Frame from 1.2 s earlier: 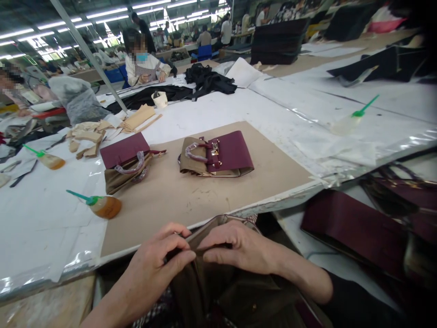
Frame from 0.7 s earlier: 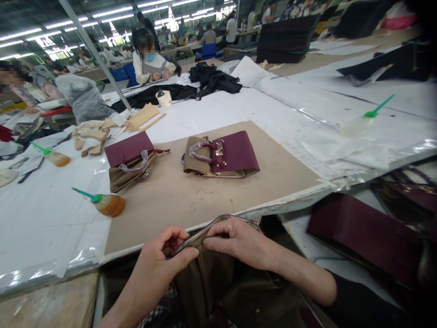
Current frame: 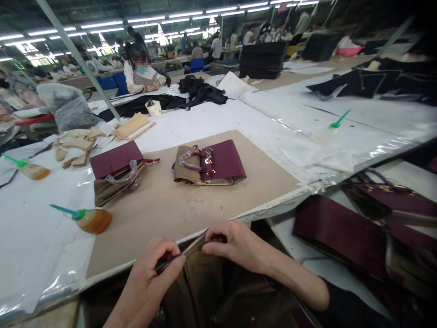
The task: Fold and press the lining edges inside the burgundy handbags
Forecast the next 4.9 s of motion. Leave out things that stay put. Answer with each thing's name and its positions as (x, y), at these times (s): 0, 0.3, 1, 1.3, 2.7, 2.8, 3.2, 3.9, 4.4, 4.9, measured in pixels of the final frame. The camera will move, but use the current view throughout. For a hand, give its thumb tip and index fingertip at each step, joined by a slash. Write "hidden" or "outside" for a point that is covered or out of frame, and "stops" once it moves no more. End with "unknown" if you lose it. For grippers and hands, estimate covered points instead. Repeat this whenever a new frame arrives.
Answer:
burgundy and olive handbag with open lining: (215, 292) (219, 283) (220, 297) (219, 293) (208, 299) (214, 299) (231, 301) (229, 292) (234, 300) (226, 291)
left hand: (183, 254)/(179, 266) (184, 254)/(178, 264) (185, 259)/(182, 260) (212, 243)/(202, 257) (196, 274)/(220, 235) (213, 268)/(223, 236) (234, 251)/(221, 252) (234, 246)/(221, 246) (232, 248)/(230, 238) (208, 257)/(213, 234)
right hand: (205, 248)/(209, 250) (215, 236)/(219, 237) (215, 235)/(222, 240) (213, 237)/(208, 240) (264, 311)/(246, 274) (266, 311)/(250, 272) (284, 306)/(260, 275) (282, 294)/(260, 272) (287, 298)/(261, 279) (243, 257)/(244, 271)

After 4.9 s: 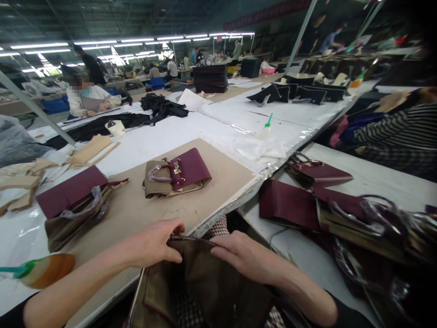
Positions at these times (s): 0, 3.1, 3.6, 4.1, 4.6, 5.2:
burgundy and olive handbag with open lining: (201, 288) hidden hidden (156, 271) (185, 291) (186, 283)

